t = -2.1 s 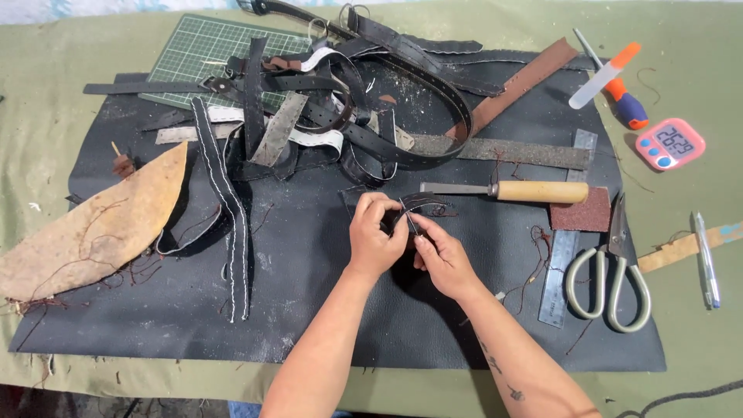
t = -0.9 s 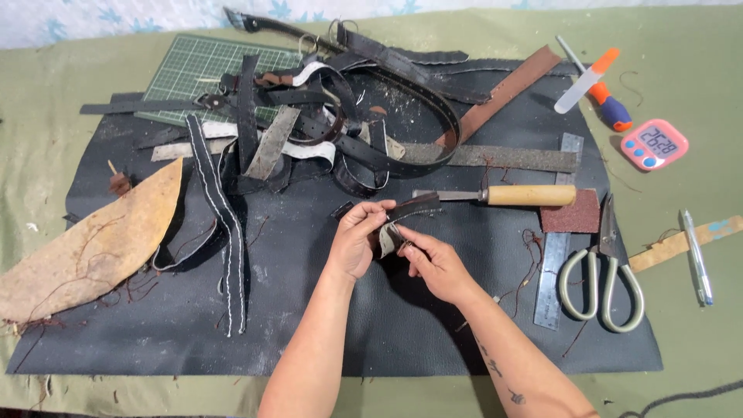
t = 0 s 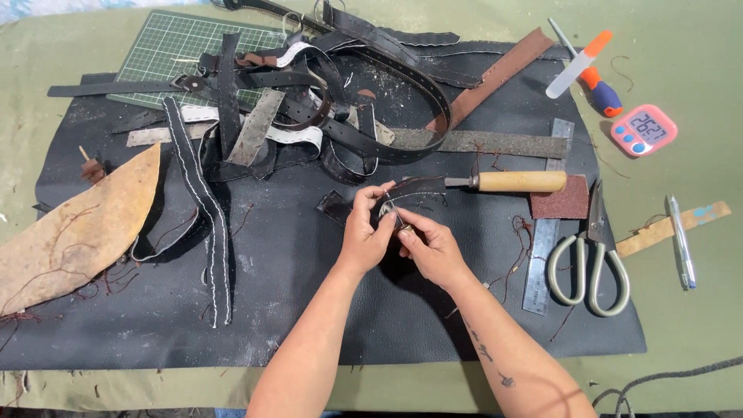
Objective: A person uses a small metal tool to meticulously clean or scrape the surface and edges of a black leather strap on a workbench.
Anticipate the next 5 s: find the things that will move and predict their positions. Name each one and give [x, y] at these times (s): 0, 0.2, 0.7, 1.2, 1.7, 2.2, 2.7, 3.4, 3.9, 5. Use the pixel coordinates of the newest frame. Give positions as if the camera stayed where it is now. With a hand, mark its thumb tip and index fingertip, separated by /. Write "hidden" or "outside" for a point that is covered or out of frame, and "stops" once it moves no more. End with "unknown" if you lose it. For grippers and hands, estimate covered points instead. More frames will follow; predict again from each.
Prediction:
short black leather strap with grey underside: [389, 197] [392, 195] [388, 195] [390, 200] [390, 202] [378, 226] [373, 221] [379, 219] [383, 219] [335, 205]
small awl with wooden handle: [403, 228] [402, 230] [406, 229] [404, 228] [402, 232] [400, 232] [399, 233] [401, 233] [405, 228] [464, 225]
left hand: [393, 215]/[383, 196] [382, 209]/[378, 196] [388, 205]/[381, 200] [385, 204]/[378, 199] [380, 202]/[378, 205] [370, 198]/[372, 202] [362, 193]/[365, 194] [366, 195]/[370, 195] [371, 196]/[374, 197] [319, 190]/[319, 180]
right hand: [402, 233]/[398, 211] [400, 235]/[396, 212] [400, 235]/[399, 213] [399, 237]/[397, 215] [396, 239]/[395, 213] [395, 239]/[393, 216] [397, 238]/[393, 217] [397, 238]/[394, 221] [402, 231]/[395, 220] [480, 199]/[481, 192]

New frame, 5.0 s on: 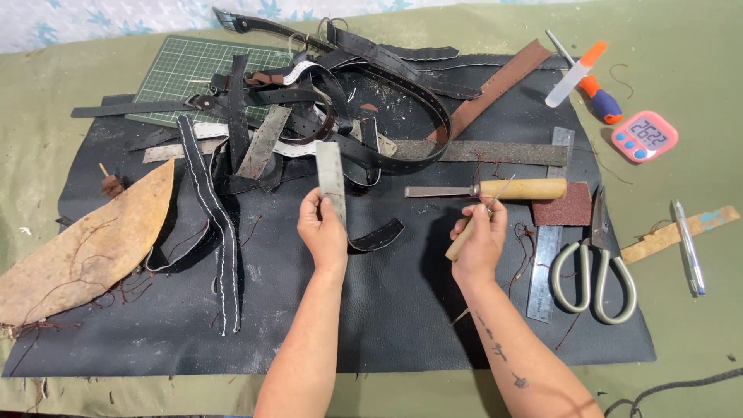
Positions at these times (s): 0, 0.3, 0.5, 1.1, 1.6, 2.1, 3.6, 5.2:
short black leather strap with grey underside: [340, 215] [349, 230] [348, 213] [412, 223] [400, 208] [397, 197] [400, 196] [412, 187]
small awl with wooden handle: [467, 233] [471, 235] [476, 234] [449, 227] [441, 230] [402, 240] [402, 241] [423, 226]
left hand: [324, 201]/[324, 191] [328, 202]/[331, 194] [324, 206]/[330, 193] [406, 225]/[414, 205] [394, 221]/[391, 217] [378, 210]/[380, 200] [376, 208]/[380, 205] [431, 343]/[446, 341]
right hand: [482, 207]/[482, 200] [492, 205]/[498, 198] [496, 204]/[506, 197] [426, 222]/[432, 207] [416, 229]/[421, 214] [403, 249]/[392, 224] [401, 249]/[395, 225] [414, 229]/[414, 211]

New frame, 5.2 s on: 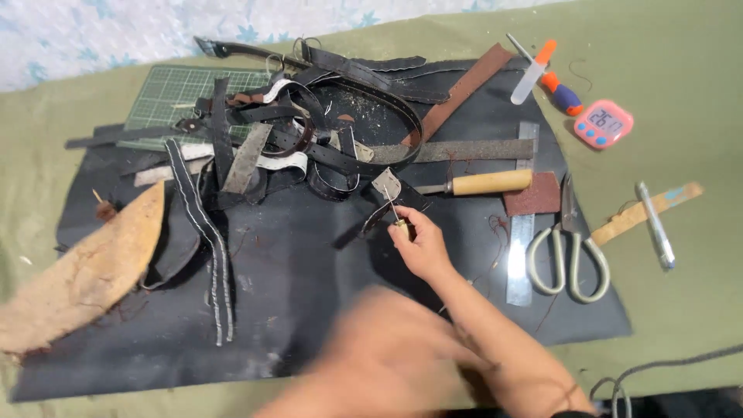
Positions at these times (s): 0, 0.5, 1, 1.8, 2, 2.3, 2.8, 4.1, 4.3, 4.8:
short black leather strap with grey underside: [387, 188] [386, 187] [384, 184] [381, 188] [397, 182] [408, 190] [408, 193] [393, 189] [389, 188] [367, 173]
small awl with wooden handle: [402, 224] [403, 222] [399, 222] [388, 224] [389, 229] [387, 229] [387, 232] [385, 237] stops
right hand: [394, 227]/[392, 211] [396, 228]/[395, 211] [395, 229]/[392, 211] [387, 235]/[381, 215] [385, 235]/[379, 216] [383, 238]/[379, 217] [381, 240]/[377, 220] [380, 240]/[371, 223] [377, 245]/[373, 224] [378, 246]/[372, 225]

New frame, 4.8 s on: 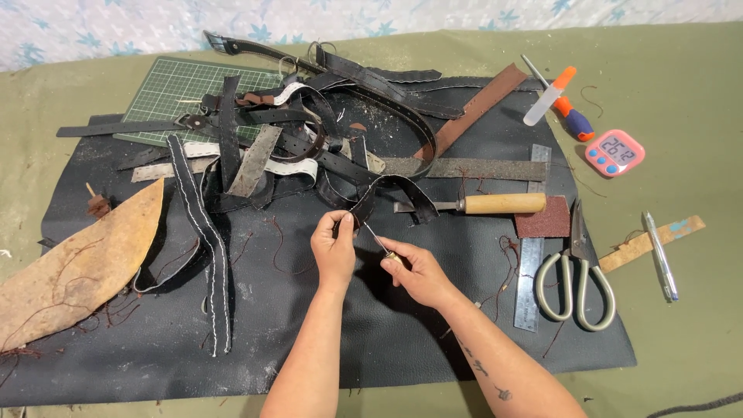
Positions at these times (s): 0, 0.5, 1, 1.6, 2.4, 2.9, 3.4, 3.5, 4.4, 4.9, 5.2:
short black leather strap with grey underside: [381, 186] [385, 187] [381, 188] [361, 217] [380, 217] [373, 211] [374, 217] [374, 217] [372, 216] [376, 215] [377, 219]
small awl with wooden handle: [390, 255] [389, 256] [420, 236] [416, 244] [425, 251] [415, 277] [403, 274] [403, 274] [400, 274] [399, 268] [400, 256]
left hand: [348, 216]/[354, 217] [355, 216]/[358, 216] [347, 218]/[349, 216] [356, 226]/[340, 202] [389, 240]/[388, 241] [361, 227]/[367, 218] [367, 231]/[372, 221] [367, 231]/[372, 221] [369, 226]/[373, 228] [376, 228]/[381, 233] [384, 229]/[374, 220]
right hand: [385, 262]/[380, 240] [386, 262]/[381, 240] [415, 235]/[406, 227] [395, 245]/[400, 225] [407, 240]/[406, 215] [410, 247]/[395, 224] [392, 256]/[382, 232] [392, 257]/[382, 232] [389, 259]/[378, 235] [390, 258]/[380, 234] [393, 253]/[388, 229]

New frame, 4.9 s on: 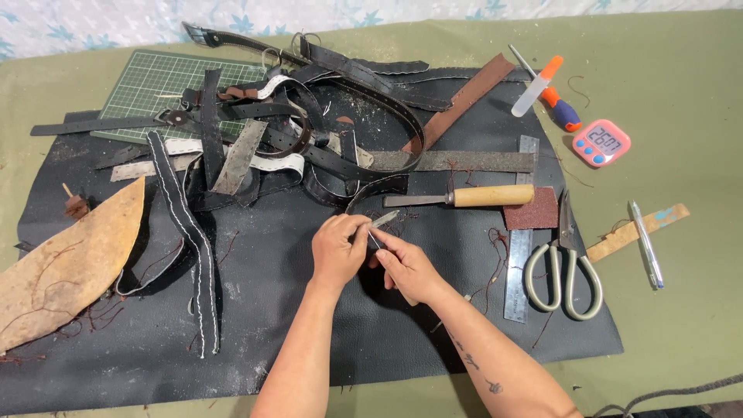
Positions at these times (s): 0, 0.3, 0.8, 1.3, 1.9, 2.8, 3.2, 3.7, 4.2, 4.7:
short black leather strap with grey underside: [366, 209] [367, 213] [370, 215] [378, 214] [368, 226] [362, 221] [362, 232] [366, 222] stops
small awl with wooden handle: [390, 262] [391, 250] [393, 247] [389, 249] [387, 252] [383, 255] [381, 257] [386, 246] stops
left hand: [366, 222]/[371, 227] [374, 223]/[364, 214] [366, 225]/[364, 230] [368, 225]/[372, 218] [369, 226]/[366, 205] [355, 216]/[359, 213] stops

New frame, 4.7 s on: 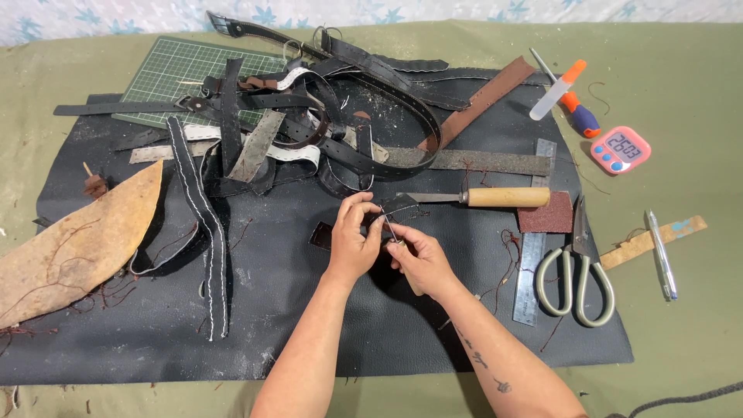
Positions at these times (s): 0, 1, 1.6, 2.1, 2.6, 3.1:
short black leather strap with grey underside: [377, 215] [370, 235] [363, 231] [360, 233] [376, 239] [356, 237]
small awl with wooden handle: [397, 243] [394, 247] [391, 246] [390, 250] [408, 234] [425, 222]
left hand: [379, 215]/[376, 212] [367, 211]/[369, 215] [354, 206]/[357, 205] [351, 204]/[353, 200] [379, 217]/[382, 210] [339, 208]/[342, 204]
right hand: [391, 247]/[386, 227] [386, 249]/[384, 229] [382, 250]/[380, 230] [383, 256]/[384, 219] [405, 235]/[409, 204] [421, 224]/[432, 194]

